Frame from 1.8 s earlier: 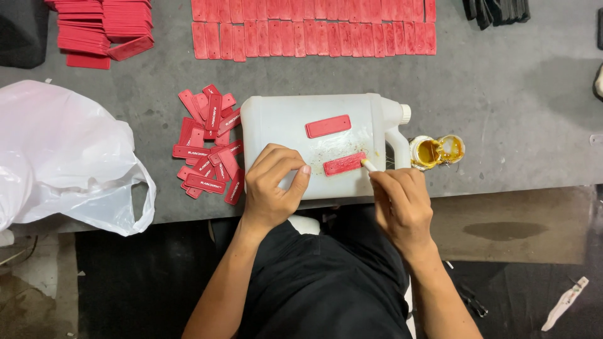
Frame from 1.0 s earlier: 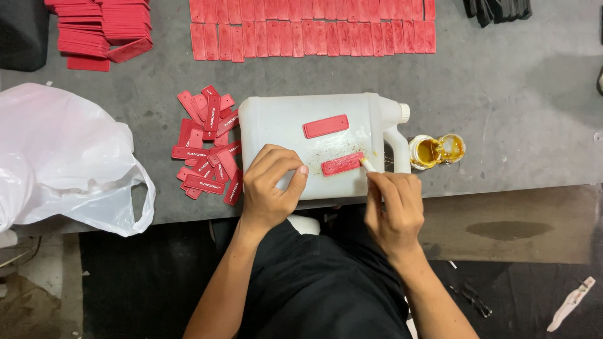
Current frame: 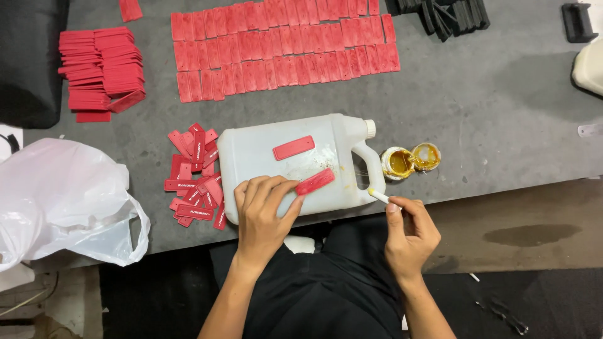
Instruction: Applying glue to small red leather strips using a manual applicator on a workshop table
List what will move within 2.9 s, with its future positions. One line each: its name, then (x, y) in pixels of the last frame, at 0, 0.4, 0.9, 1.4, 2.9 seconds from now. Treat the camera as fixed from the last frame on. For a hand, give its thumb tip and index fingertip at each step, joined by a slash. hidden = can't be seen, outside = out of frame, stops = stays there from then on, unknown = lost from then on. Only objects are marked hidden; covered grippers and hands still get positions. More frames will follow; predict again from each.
white glue applicator stick: (380, 196) (392, 191) (444, 139) (444, 77) (414, 21)
red leather strip: (315, 182) (322, 174) (403, 84) (397, 40) (405, 19)
left hand: (301, 191)/(295, 185) (307, 179)/(312, 168) (395, 75)/(399, 65) (393, 22)/(399, 20) (305, 12)/(316, 4)
right hand: (392, 203)/(391, 201) (406, 199)/(403, 196) (458, 143)/(460, 138) (454, 79)/(453, 75) (423, 23)/(421, 18)

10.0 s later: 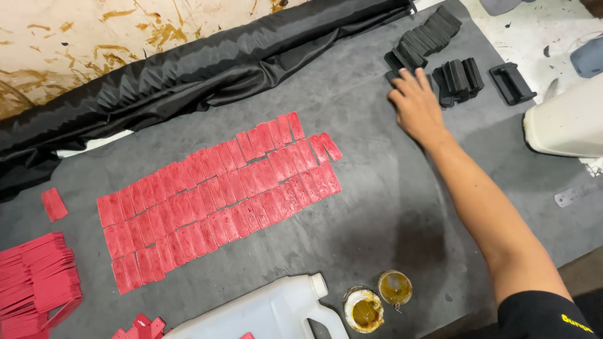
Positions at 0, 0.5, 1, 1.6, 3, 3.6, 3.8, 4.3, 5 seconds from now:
white glue applicator stick: hidden outside outside outside (372, 312) outside outside outside outside
pile of black strips: (435, 58) (437, 102) stops
right hand: (395, 102)/(391, 96) (397, 177)/(392, 175) outside outside (380, 307)/(383, 309) outside outside outside outside

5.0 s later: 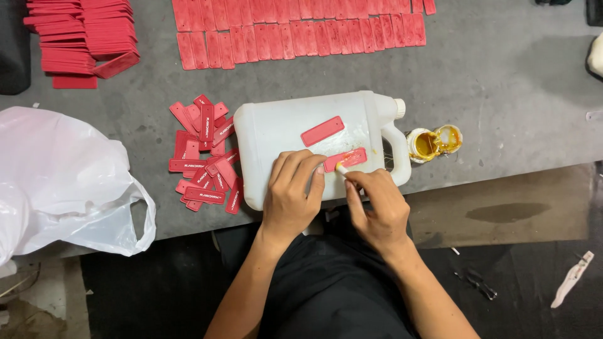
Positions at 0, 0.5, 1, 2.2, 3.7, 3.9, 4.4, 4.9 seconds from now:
white glue applicator stick: (343, 169) (353, 162) (325, 167) (344, 167) (348, 161) (350, 159) (371, 150) (365, 159)
left hand: (319, 165)/(325, 159) (303, 163)/(318, 157) (297, 164)/(316, 156) stops
right hand: (350, 177)/(347, 174) (360, 165)/(356, 162) (339, 170)/(336, 169) (352, 166)/(348, 166) (357, 165)/(352, 162) (359, 158)/(354, 155) (378, 150)/(372, 146) (377, 160)/(373, 159)

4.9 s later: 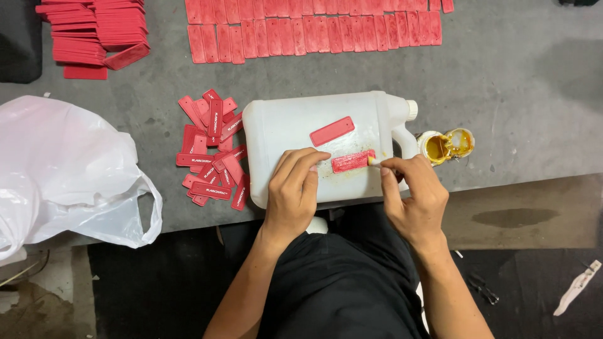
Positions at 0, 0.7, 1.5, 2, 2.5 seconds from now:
white glue applicator stick: (376, 162) (380, 163) (354, 172) (345, 166) (348, 173)
right hand: (389, 163)/(384, 163) (388, 168)/(383, 167) (360, 181)/(354, 180) (357, 173)/(350, 171) (360, 177)/(355, 175)

